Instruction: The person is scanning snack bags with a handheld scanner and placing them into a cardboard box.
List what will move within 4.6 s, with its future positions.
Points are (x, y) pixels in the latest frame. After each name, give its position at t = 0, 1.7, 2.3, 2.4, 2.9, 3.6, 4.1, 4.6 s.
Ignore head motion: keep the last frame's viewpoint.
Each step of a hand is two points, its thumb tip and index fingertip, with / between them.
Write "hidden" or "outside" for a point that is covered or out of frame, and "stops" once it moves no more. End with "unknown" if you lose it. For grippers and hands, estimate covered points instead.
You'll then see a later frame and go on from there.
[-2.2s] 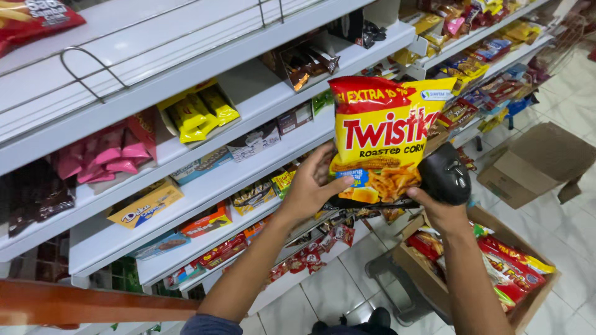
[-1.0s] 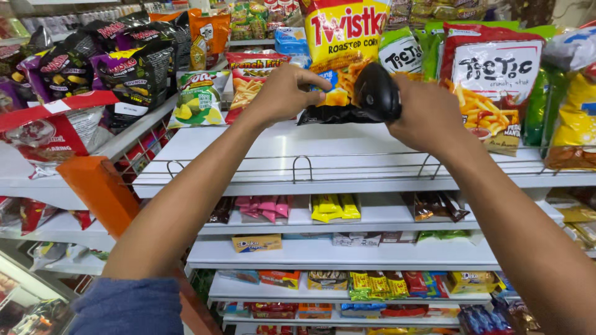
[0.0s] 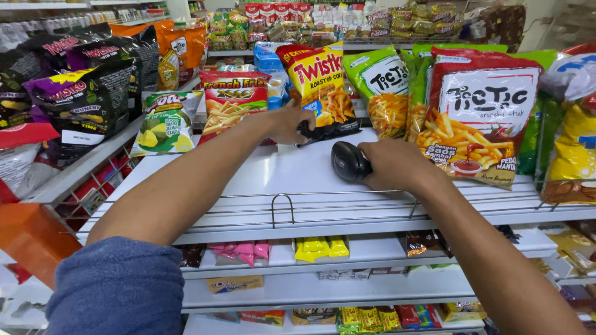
black handheld barcode scanner: (350, 161) hidden outside outside outside outside outside outside
left hand: (303, 144)/(312, 129) (414, 284)/(412, 249) outside outside outside outside outside outside

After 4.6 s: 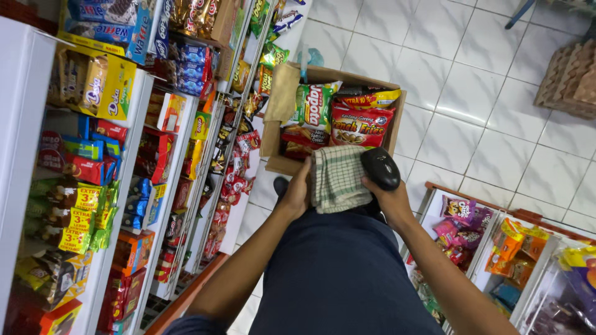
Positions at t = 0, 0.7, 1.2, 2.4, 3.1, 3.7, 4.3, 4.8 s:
black handheld barcode scanner: (380, 168) (396, 163) (417, 160) (430, 165) (402, 149) (350, 164) (365, 144) (333, 175)
red French Fries snack bag: (359, 129) (359, 129) (359, 129) (364, 140) (356, 141) (319, 138) (317, 143) (313, 136)
checkered cloth: (339, 178) (362, 166) (384, 166) (394, 171) (378, 152) (343, 134) (346, 141) (336, 136)
left hand: (311, 160)/(326, 155) (362, 167)/(359, 150) (360, 150)/(369, 148) (350, 149)/(340, 132) (336, 135)/(335, 123) (322, 148)/(316, 130) (299, 149)/(307, 140) (307, 154)/(309, 140)
right hand: (363, 181)/(366, 172) (374, 171)/(376, 165) (393, 171)/(399, 154) (406, 176)/(419, 160) (387, 167)/(392, 154) (334, 178)/(347, 151) (345, 156)/(352, 150) (322, 184)/(336, 147)

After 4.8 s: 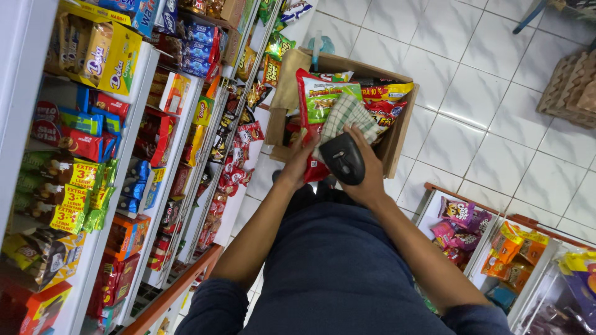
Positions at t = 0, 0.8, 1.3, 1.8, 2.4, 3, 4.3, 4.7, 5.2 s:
black handheld barcode scanner: (343, 158) (357, 139) (393, 127) (416, 123) (320, 164) (328, 75) (272, 176) (201, 257) (222, 277)
red French Fries snack bag: (322, 121) (328, 122) (339, 129) (319, 128) (297, 138) (263, 166) (229, 210) (148, 255) (147, 273)
checkered cloth: (348, 119) (346, 114) (369, 147) (378, 131) (324, 130) (319, 109) (280, 119) stops
left hand: (316, 138)/(318, 126) (316, 127)/(316, 109) (327, 138)/(315, 114) (312, 141)/(299, 124) (307, 162)/(278, 137) (266, 185)/(246, 183) (227, 214)/(232, 207) (188, 263)/(195, 240) (178, 280)/(177, 261)
right hand: (331, 168)/(348, 129) (334, 152)/(343, 145) (369, 143)/(378, 123) (387, 144)/(401, 124) (324, 171)/(316, 148) (315, 104)/(321, 90) (273, 203)/(265, 178) (206, 272)/(197, 251) (221, 297)/(227, 288)

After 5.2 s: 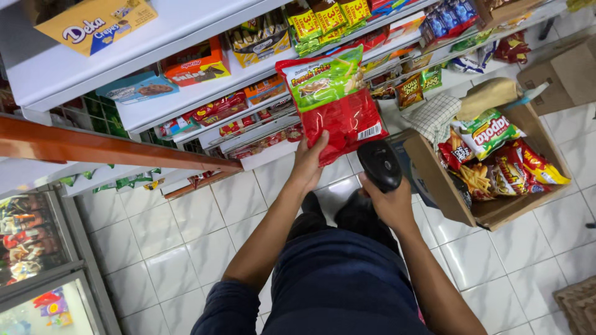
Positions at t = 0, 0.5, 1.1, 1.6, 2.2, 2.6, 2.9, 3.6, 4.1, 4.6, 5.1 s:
black handheld barcode scanner: (380, 165) (384, 151) outside hidden hidden hidden hidden hidden hidden hidden (486, 134)
red French Fries snack bag: (332, 102) (312, 94) outside hidden hidden hidden hidden hidden hidden hidden hidden
left hand: (324, 133)/(324, 121) (309, 135)/(311, 120) (239, 62)/(189, 18) unknown
right hand: (361, 176)/(364, 176) (358, 162)/(364, 157) (369, 31)/outside unknown

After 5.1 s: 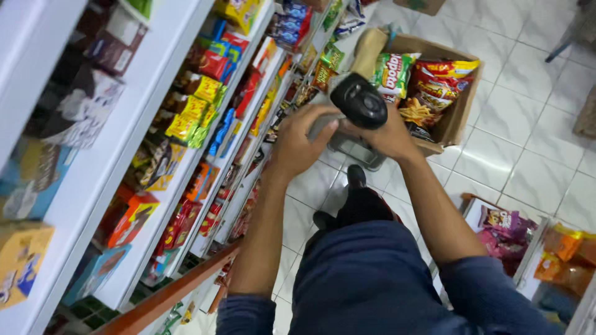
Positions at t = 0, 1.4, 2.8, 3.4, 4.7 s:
black handheld barcode scanner: (359, 100) (409, 68) (334, 71) (335, 76) (388, 35)
checkered cloth: (314, 92) (314, 92) (324, 99) (323, 97) (378, 77)
dark red and black French Fries snack bag: hidden (385, 93) (298, 116) (296, 113) (330, 80)
left hand: (334, 122)/(333, 110) (388, 94)/(379, 72) (309, 124)/(293, 125) (306, 120)/(287, 121) (326, 99)/(314, 90)
right hand: (344, 126)/(349, 108) (413, 84)/(412, 68) (332, 87)/(335, 78) (330, 93)/(336, 81) (376, 58)/(376, 45)

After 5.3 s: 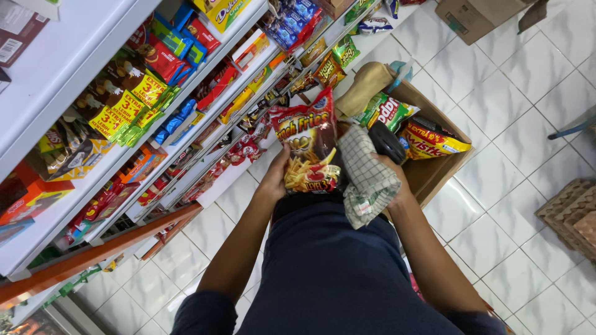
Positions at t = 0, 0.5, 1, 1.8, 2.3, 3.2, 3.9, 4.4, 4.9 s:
black handheld barcode scanner: (386, 142) (444, 129) (360, 141) (358, 152) (330, 132) (351, 132) (242, 198) (217, 190) (154, 173)
checkered cloth: (366, 177) (400, 159) (333, 169) (334, 158) (320, 117) hidden (285, 129) stops
dark red and black French Fries snack bag: (308, 144) (297, 141) (304, 161) (306, 146) (289, 142) (290, 120) (206, 170) (157, 201) (53, 218)
left hand: (286, 144)/(305, 144) (274, 147)/(295, 150) (301, 163)/(315, 158) (298, 159)/(310, 158) (289, 155)/(297, 152) (252, 174)/(267, 158) (211, 189)/(191, 184) (162, 227)/(141, 218) (31, 287)/outside
right hand: (375, 156)/(360, 153) (426, 143)/(402, 133) (337, 157)/(344, 144) (341, 167)/(346, 155) (328, 144)/(332, 137) (327, 138)/(335, 122) (241, 219)/(245, 209) (207, 206)/(211, 198) (147, 219)/(139, 169)

